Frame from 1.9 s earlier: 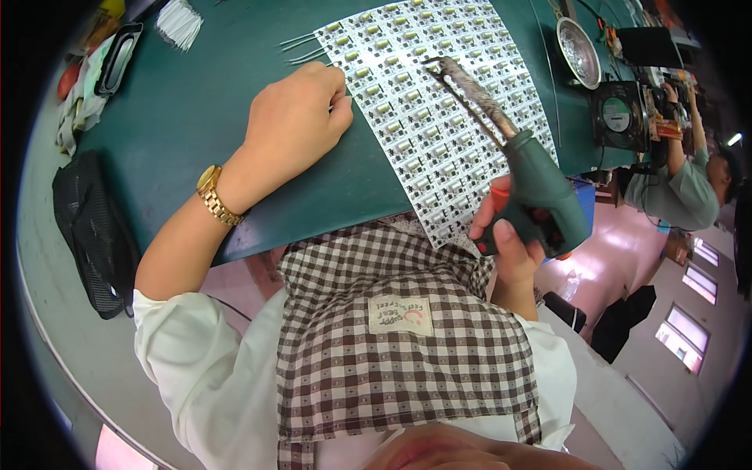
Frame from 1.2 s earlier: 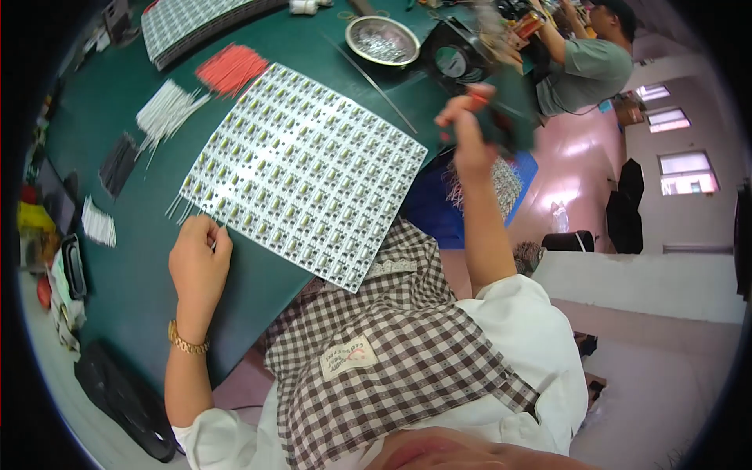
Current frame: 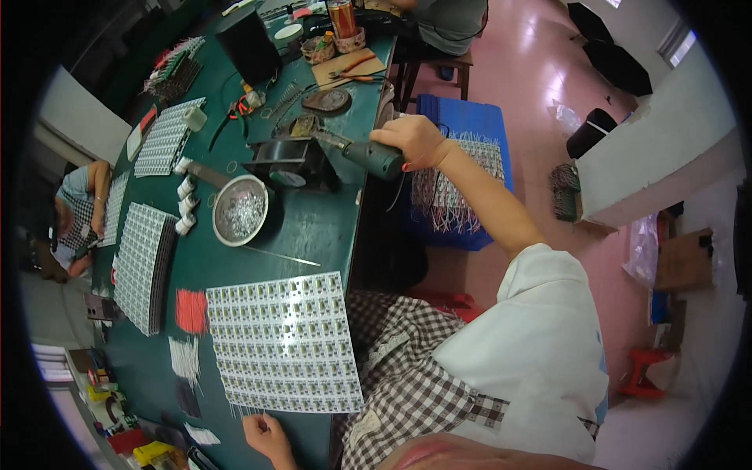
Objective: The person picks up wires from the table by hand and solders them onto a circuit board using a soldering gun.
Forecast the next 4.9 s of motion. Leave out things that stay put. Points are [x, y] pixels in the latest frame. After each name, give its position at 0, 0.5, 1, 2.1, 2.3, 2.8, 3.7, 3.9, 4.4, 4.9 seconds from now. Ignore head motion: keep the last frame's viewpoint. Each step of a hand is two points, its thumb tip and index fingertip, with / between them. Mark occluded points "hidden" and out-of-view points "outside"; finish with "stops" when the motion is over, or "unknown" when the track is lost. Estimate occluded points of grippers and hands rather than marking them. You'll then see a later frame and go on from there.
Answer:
green soldering gun: [367, 154] [352, 155] [362, 115] [350, 261] [342, 325] [320, 351] [317, 355] [317, 348] [324, 320] [327, 316]
left hand: [266, 417]/[265, 425] [251, 429]/[253, 436] [249, 433]/[252, 443] [257, 423]/[254, 423] [277, 393]/[275, 394] [281, 383]/[281, 386] [278, 386]/[277, 388] [278, 388]/[279, 391] [255, 390]/[255, 392] [211, 412]/[211, 417]
right hand: [392, 159]/[373, 139] [387, 161]/[363, 145] [360, 132]/[350, 139] [386, 290]/[347, 289] [365, 357]/[346, 334] [344, 375]/[338, 374] [340, 386]/[343, 374] [341, 382]/[340, 366] [349, 339]/[338, 333] [352, 336]/[340, 332]

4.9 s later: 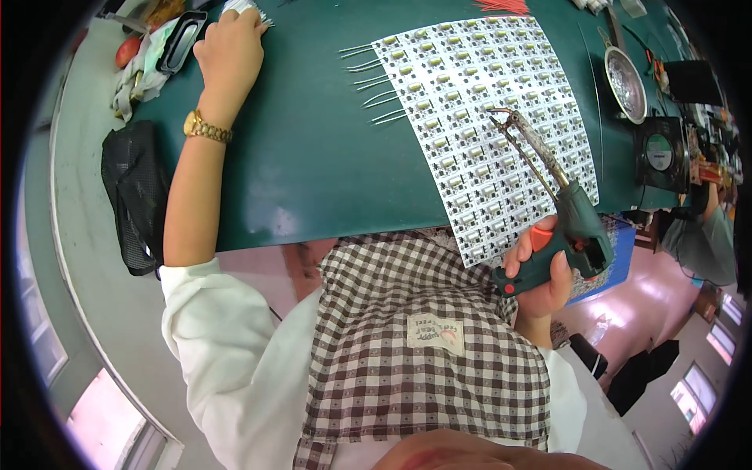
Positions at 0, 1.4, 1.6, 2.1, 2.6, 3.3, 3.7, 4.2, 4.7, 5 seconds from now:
green soldering gun: [576, 209] [527, 213] [514, 224] [505, 222] [502, 219] [551, 235] [521, 238] [504, 224] [519, 223] [517, 219]
small bunch of white wires: hidden [408, 121] [409, 127] [407, 125] [409, 125] [396, 107] [415, 133] stops
left hand: [262, 23]/[251, 26] [399, 119]/[391, 120] [400, 127]/[393, 129] [403, 128]/[395, 128] [405, 127]/[397, 128] [395, 111]/[387, 109] [411, 132]/[406, 127] [406, 128]/[394, 127] stops
right hand: [564, 256]/[541, 220] [501, 278]/[490, 225] [487, 293]/[479, 239] [479, 283]/[475, 259] [473, 274]/[478, 243] [524, 280]/[522, 234] [486, 285]/[485, 241] [477, 279]/[474, 270] [486, 274]/[488, 250] [493, 275]/[486, 235]

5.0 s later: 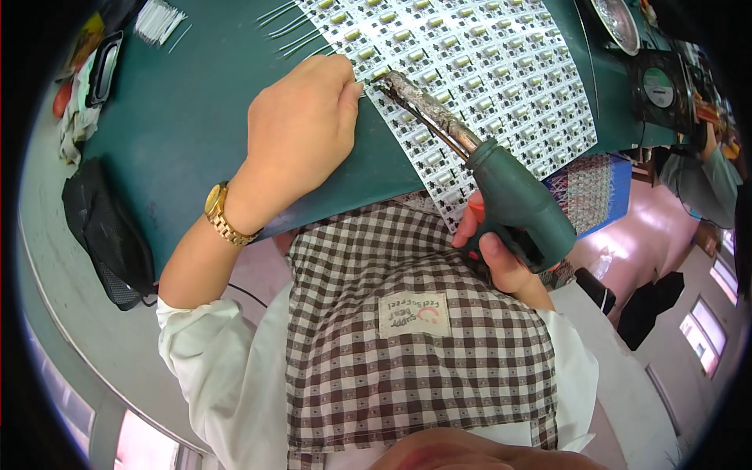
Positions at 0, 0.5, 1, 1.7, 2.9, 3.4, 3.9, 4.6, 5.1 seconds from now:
green soldering gun: [499, 173] [490, 172] [529, 190] [519, 200] [500, 196] [483, 191] [527, 191] [509, 205] [496, 200]
small bunch of white wires: [360, 89] [361, 89] [360, 89] [370, 102] [369, 107] [371, 107] stops
left hand: [353, 88]/[342, 89] [353, 85]/[341, 89] [353, 83]/[339, 86] [365, 102]/[351, 102] [363, 101]/[345, 104] [363, 103]/[345, 106] [364, 98]/[347, 102] [368, 110]/[351, 111] [368, 102]/[353, 105]
right hand: [476, 243]/[466, 194] [464, 244]/[463, 214] [483, 243]/[479, 201] [489, 264]/[482, 199] [472, 258]/[469, 210] [464, 254]/[464, 206] [485, 246]/[481, 239] [478, 263]/[480, 200] [467, 259]/[469, 213]

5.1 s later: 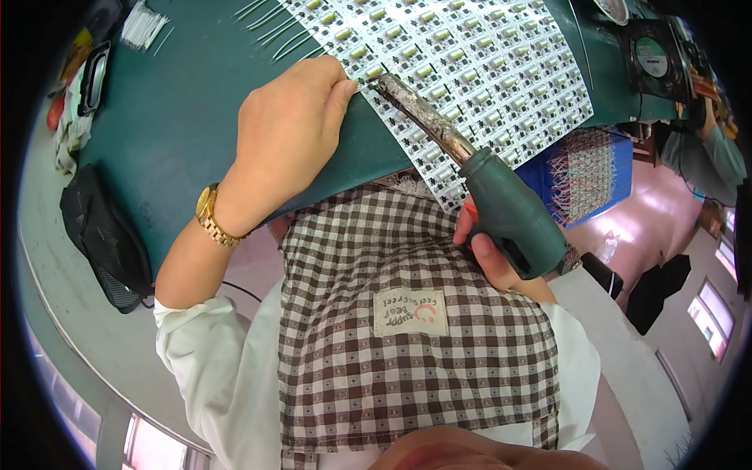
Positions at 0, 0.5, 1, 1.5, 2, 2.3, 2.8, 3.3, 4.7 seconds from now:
green soldering gun: [492, 181] [478, 183] [519, 188] [512, 187] [518, 194] [508, 191] [496, 192] [520, 190] [496, 204]
small bunch of white wires: [357, 89] [358, 88] [358, 85] [295, 79] [333, 110] [338, 113] [339, 117] [336, 117] [345, 117]
left hand: [349, 87]/[335, 91] [353, 85]/[333, 90] [351, 81]/[337, 85] [280, 74]/[276, 79] [355, 97]/[345, 97] [360, 103]/[351, 100] [357, 104]/[351, 100] [357, 103]/[348, 100] [360, 109]/[348, 107]
right hand: [465, 245]/[464, 196] [463, 238]/[461, 196] [485, 245]/[482, 188] [491, 243]/[482, 192] [487, 263]/[476, 201] [493, 258]/[478, 204] [473, 255]/[473, 230] [490, 256]/[479, 196] [474, 257]/[470, 219]

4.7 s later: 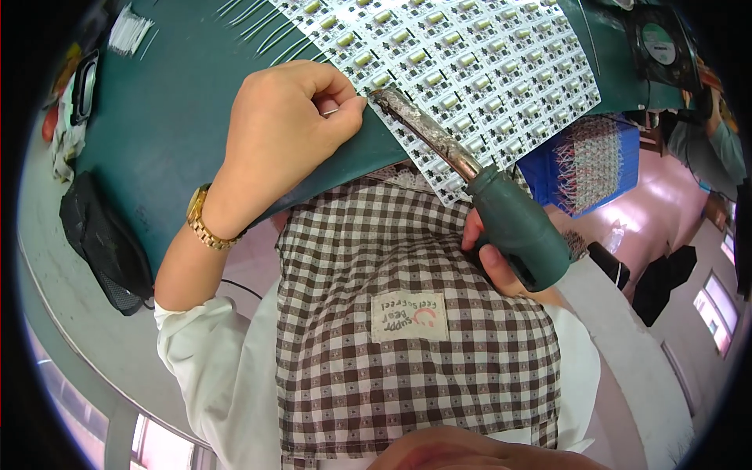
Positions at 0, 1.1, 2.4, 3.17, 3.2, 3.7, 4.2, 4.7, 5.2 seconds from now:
green soldering gun: [499, 199] [521, 187] [507, 175] [500, 189] [500, 189] [494, 187] [492, 188] [506, 192] [513, 201]
small bunch of white wires: hidden hidden [250, 36] [346, 105] [346, 105] [324, 121] [323, 124] [323, 120] [329, 126]
left hand: [351, 102]/[338, 100] [164, 33]/[154, 38] [240, 42]/[248, 32] [339, 105]/[333, 106] [339, 106]/[334, 107] [339, 107]/[332, 105] [341, 109]/[336, 108] [341, 110]/[337, 112] [349, 114]/[342, 117]
right hand: [477, 255]/[472, 214] [491, 245]/[487, 188] [478, 226]/[482, 175] [479, 258]/[467, 198] [479, 254]/[467, 197] [473, 251]/[470, 203] [469, 248]/[472, 205] [482, 258]/[479, 199] [491, 267]/[486, 203]

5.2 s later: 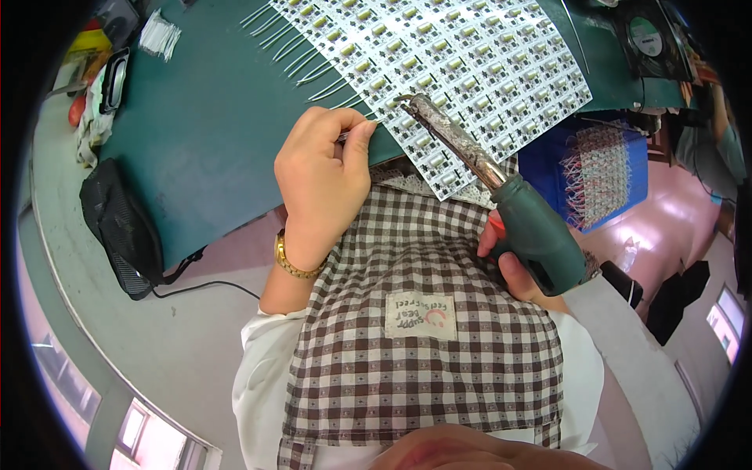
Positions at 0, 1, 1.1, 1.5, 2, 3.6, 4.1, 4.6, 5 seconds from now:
green soldering gun: [521, 206] [498, 200] [508, 202] [521, 200] [526, 213] [526, 208] [527, 206] [518, 207] [515, 209]
small bunch of white wires: [348, 135] [348, 134] [350, 133] [350, 137] [362, 137] [363, 135] [359, 140] [389, 140] [392, 139]
left hand: [366, 125]/[360, 127] [367, 124]/[360, 129] [368, 125]/[362, 127] [367, 128]/[362, 133] [375, 130]/[370, 131] [376, 126]/[368, 128] [347, 138]/[341, 139] [383, 139]/[375, 140] [381, 135]/[375, 139]
right hand: [501, 270]/[495, 209] [479, 255]/[476, 225] [489, 253]/[483, 219] [492, 261]/[491, 201] [502, 278]/[495, 219] [501, 270]/[491, 217] [504, 271]/[495, 209] [507, 272]/[497, 223] [502, 266]/[495, 244]

